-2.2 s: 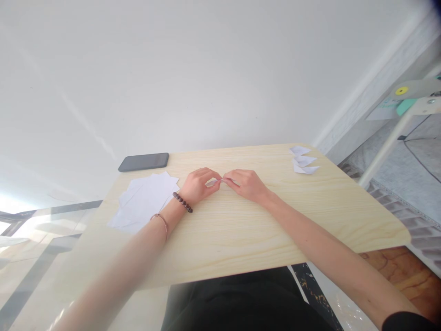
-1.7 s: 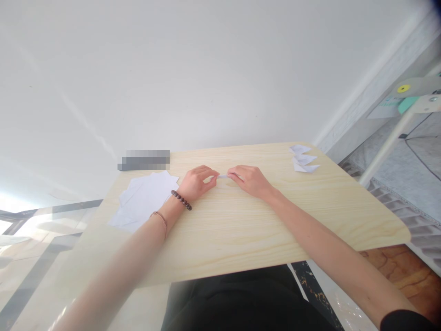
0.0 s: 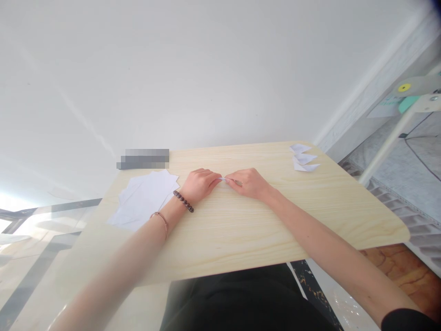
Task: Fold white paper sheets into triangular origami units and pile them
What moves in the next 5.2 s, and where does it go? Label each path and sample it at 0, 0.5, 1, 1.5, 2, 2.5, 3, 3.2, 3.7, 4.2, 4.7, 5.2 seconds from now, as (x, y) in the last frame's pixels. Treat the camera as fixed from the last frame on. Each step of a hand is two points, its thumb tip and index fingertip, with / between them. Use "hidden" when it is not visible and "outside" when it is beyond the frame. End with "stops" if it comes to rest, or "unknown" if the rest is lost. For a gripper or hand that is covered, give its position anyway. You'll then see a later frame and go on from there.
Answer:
right hand: (229, 181)/(227, 184) (229, 180)/(226, 180) (230, 180)/(227, 181) (232, 181)/(227, 179) (229, 182)/(229, 183) (229, 181)/(232, 181) (230, 182)/(232, 186) (229, 183)/(232, 187) (230, 181)/(233, 185) (231, 179)/(234, 184) (229, 183)/(238, 187) (229, 183)/(229, 186)

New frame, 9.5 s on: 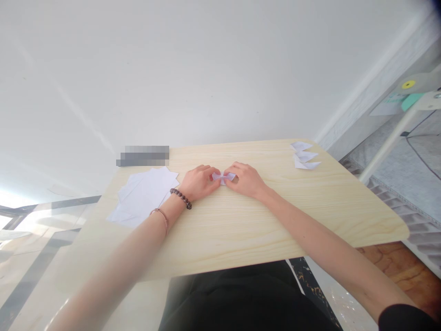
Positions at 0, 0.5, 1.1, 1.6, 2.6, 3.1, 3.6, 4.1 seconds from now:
left hand: (219, 181)/(220, 176) (222, 183)/(221, 181) (223, 185)/(223, 179) (219, 177)/(218, 176) (212, 172)/(215, 172) stops
right hand: (226, 179)/(226, 177) (226, 182)/(224, 180) (226, 184)/(224, 180) (231, 181)/(228, 176) (238, 169)/(235, 167) (235, 170)/(231, 168) stops

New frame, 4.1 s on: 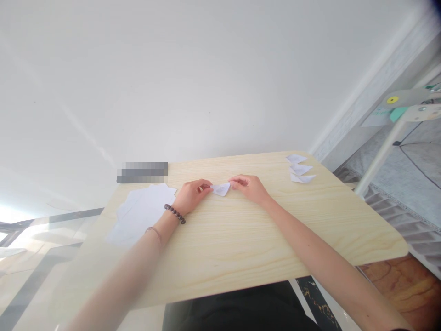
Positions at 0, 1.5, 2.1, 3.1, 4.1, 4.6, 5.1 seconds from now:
folded white paper origami unit: (221, 188) (251, 185) (306, 192) stops
white paper sheet: hidden (141, 220) (141, 220) (141, 220) (150, 222) (143, 227) (142, 234)
left hand: (212, 189)/(212, 187) (216, 197)/(218, 187) (219, 201)/(221, 186) (174, 212)/(173, 193) (172, 208)/(172, 183) (170, 209)/(170, 187) (174, 190)/(174, 192)
right hand: (232, 184)/(229, 183) (261, 177)/(260, 178) (322, 185)/(320, 179) (212, 187)/(209, 185) (215, 190)/(210, 186) stops

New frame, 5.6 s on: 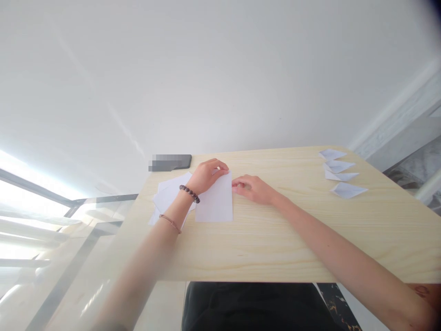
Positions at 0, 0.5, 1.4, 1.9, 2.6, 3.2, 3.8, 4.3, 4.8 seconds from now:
white paper sheet: (216, 199) (238, 195) (247, 182) (247, 179) (247, 187) (247, 185) (247, 187) stops
left hand: (226, 171)/(228, 173) (228, 177)/(229, 173) (230, 178)/(229, 177) (236, 179)/(237, 177) (236, 183)/(236, 176) (234, 176)/(236, 176) (235, 178)/(235, 178) stops
right hand: (235, 190)/(230, 189) (246, 182)/(246, 185) (249, 179)/(244, 179) (253, 179)/(244, 171) (258, 177)/(244, 175) (250, 179)/(246, 179) stops

